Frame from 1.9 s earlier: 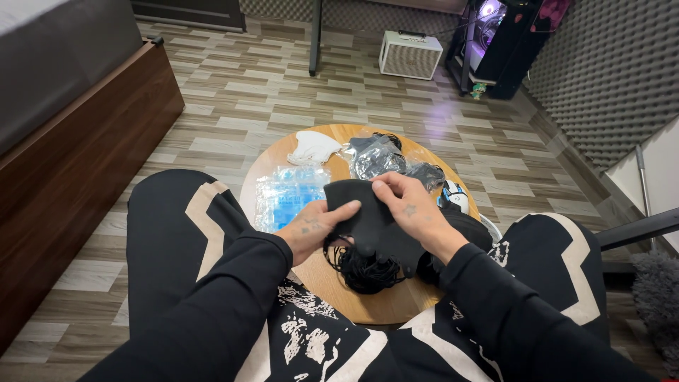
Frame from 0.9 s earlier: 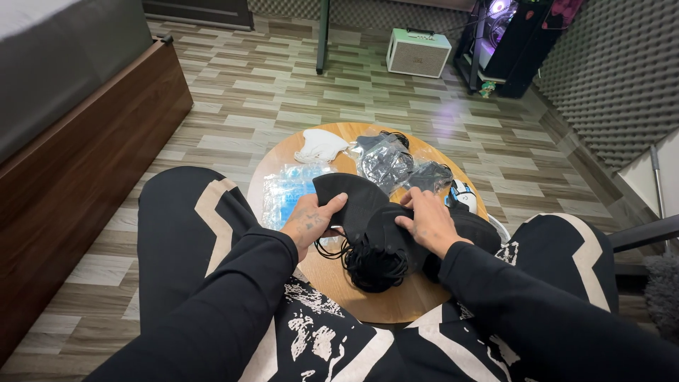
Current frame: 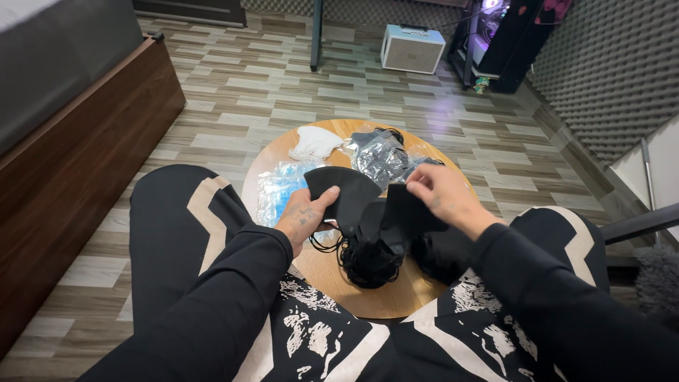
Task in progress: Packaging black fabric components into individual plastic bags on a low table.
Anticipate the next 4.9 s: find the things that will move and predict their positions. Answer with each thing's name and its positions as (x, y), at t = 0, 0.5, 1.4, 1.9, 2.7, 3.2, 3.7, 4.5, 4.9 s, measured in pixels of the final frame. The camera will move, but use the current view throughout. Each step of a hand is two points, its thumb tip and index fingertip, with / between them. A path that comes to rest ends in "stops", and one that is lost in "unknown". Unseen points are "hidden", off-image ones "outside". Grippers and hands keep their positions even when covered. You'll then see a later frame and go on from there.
stack of black fabric masks: (344, 192) (339, 188) (357, 206) (371, 211) (366, 210) (344, 194) (346, 197) (343, 193) (338, 186)
black fabric mask: (410, 215) (396, 223) (376, 214) hidden hidden hidden hidden hidden hidden
black fabric mask: hidden hidden hidden hidden hidden (383, 220) (383, 220) (390, 209) (407, 221)
left hand: (338, 188)/(335, 200) (337, 182)/(332, 194) (349, 188)/(354, 209) (343, 173)/(349, 174) (360, 199)/(360, 216) (336, 185)/(335, 201) (336, 190)/(337, 204) (335, 185)/(333, 199) (330, 176)/(329, 192)
right hand: (413, 187)/(412, 185) (396, 185)/(393, 183) (371, 178)/(372, 176) (387, 186)/(375, 191) (377, 181)/(375, 187) (387, 222)/(394, 201) (392, 213)/(400, 200) (404, 192)/(405, 188) (420, 202)/(415, 195)

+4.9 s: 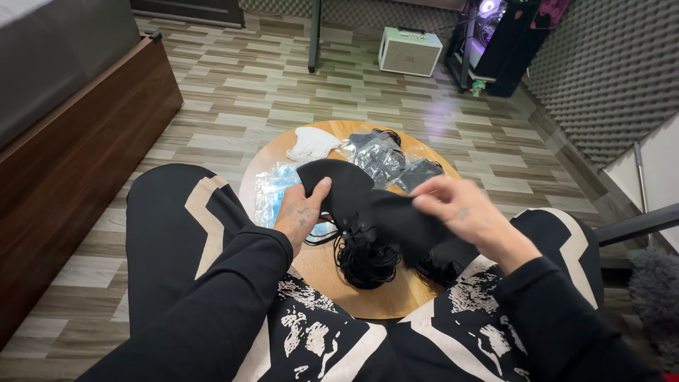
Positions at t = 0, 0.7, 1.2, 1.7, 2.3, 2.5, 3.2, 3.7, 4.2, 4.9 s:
stack of black fabric masks: (336, 186) (360, 203) (366, 204) (367, 207) (353, 202) (338, 196) (339, 197) (334, 190) (346, 199) (366, 205)
black fabric mask: (405, 222) (371, 206) hidden hidden hidden hidden hidden hidden hidden hidden
black fabric mask: hidden hidden hidden hidden hidden (378, 215) (384, 214) (423, 206) (366, 203) hidden
left hand: (328, 176)/(327, 192) (342, 168)/(356, 200) (348, 168)/(348, 186) (340, 171)/(345, 170) (339, 191)/(336, 206) (327, 187)/(328, 201) (329, 190)/(329, 201) (323, 181)/(326, 194) (355, 190)/(354, 206) (338, 170)/(345, 178)
right hand: (417, 203)/(412, 196) (377, 183)/(381, 181) (383, 181)/(377, 184) (383, 183)/(370, 189) (386, 175)/(379, 182) (384, 208)/(388, 193) (394, 201)/(400, 194) (428, 178)/(424, 178) (367, 180)/(373, 179) (379, 179)/(372, 184)

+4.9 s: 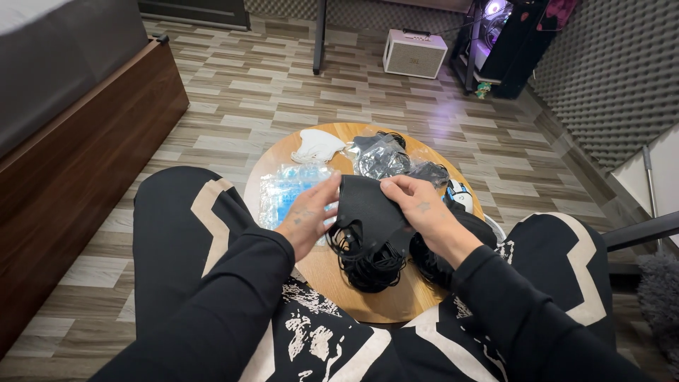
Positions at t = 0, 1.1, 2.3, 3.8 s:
stack of black fabric masks: (369, 209) (343, 200) (343, 198) (368, 209)
black fabric mask: hidden (381, 224) (393, 213) hidden
left hand: (342, 174)/(348, 181) (332, 193)/(333, 205) (332, 193)/(333, 204) (343, 174)/(351, 183)
right hand: (382, 183)/(375, 188) (387, 213)/(391, 198) (404, 192)/(397, 188) (385, 186)/(376, 194)

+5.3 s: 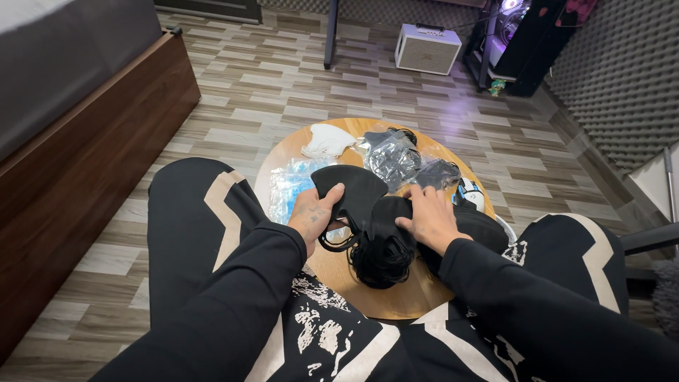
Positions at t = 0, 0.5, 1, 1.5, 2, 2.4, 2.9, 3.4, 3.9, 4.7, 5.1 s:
stack of black fabric masks: (351, 191) (352, 192) (349, 188) (357, 194) (372, 202) (382, 203) (381, 200) (356, 185) (358, 187) (353, 179) (357, 188)
black fabric mask: (389, 216) (400, 212) (430, 199) (375, 200) (383, 205) hidden hidden hidden hidden hidden hidden
black fabric mask: hidden hidden hidden hidden hidden hidden hidden (392, 218) (395, 216) (404, 220) (378, 197)
left hand: (341, 187)/(341, 198) (343, 187)/(342, 198) (342, 183)/(340, 194) (363, 184)/(364, 199) (356, 178)/(363, 198) (353, 167)/(359, 169) (365, 172)/(370, 183) (348, 182)/(348, 196) (348, 184)/(350, 196) (346, 179)/(346, 190) (360, 185)/(365, 200)
right hand: (399, 220)/(409, 198) (407, 197)/(409, 190) (433, 171)/(430, 164) (378, 178)/(385, 173) (388, 175)/(387, 172) (398, 179)/(390, 182) (392, 174)/(386, 175) (403, 205)/(409, 191) (409, 211)/(420, 200) (417, 197)/(414, 190) (389, 177)/(399, 176)

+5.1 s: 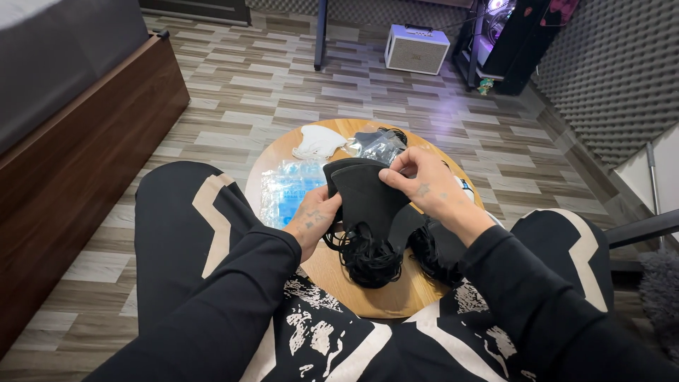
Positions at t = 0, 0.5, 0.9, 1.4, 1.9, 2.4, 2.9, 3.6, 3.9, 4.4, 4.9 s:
stack of black fabric masks: (350, 189) (365, 196) (373, 201) (370, 202) (368, 200) (353, 183) (346, 183) (349, 184) (349, 184) (345, 179) (349, 175)
black fabric mask: hidden hidden hidden hidden hidden (385, 219) (385, 219) (390, 211) (391, 209) (403, 195) (384, 211)
left hand: (353, 186)/(358, 200) (353, 176)/(356, 191) (347, 164)/(351, 168) (336, 167)/(348, 169) (335, 159)/(350, 162) (347, 186)/(343, 197) (342, 185)/(341, 197) (345, 188)/(344, 199) (345, 187)/(345, 199) (340, 182)/(340, 194) (352, 184)/(349, 199)
right hand: (382, 177)/(391, 176) (383, 175)/(392, 172) (387, 174)/(381, 180) (385, 175)/(376, 184) (385, 176)/(375, 182) (393, 161)/(388, 174) (389, 224)/(398, 200) (399, 192)/(401, 191) (404, 189)/(404, 189) (434, 176)/(428, 167) (390, 185)/(391, 178)

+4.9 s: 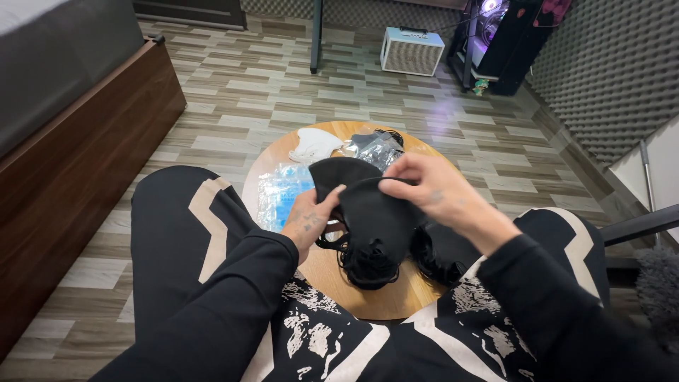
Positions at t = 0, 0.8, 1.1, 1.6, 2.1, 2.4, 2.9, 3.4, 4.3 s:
stack of black fabric masks: (343, 177) (359, 195) (367, 200) (369, 204) (365, 200) (346, 190) stops
black fabric mask: (378, 212) (370, 200) hidden hidden hidden hidden hidden hidden hidden
left hand: (346, 186)/(344, 201) (348, 177)/(358, 196) (353, 181)/(355, 189) (337, 170)/(345, 168) (352, 185)/(356, 194) (337, 187)/(335, 200) (336, 185)/(335, 199) (336, 187)/(335, 201) (346, 188)/(346, 203)
right hand: (384, 186)/(385, 179) (373, 172)/(382, 168) (377, 174)/(376, 179) (376, 179)/(371, 192) (367, 173)/(365, 180) (384, 173)/(380, 177) (386, 220)/(391, 190) (391, 200)/(396, 193) (371, 185)/(374, 179)

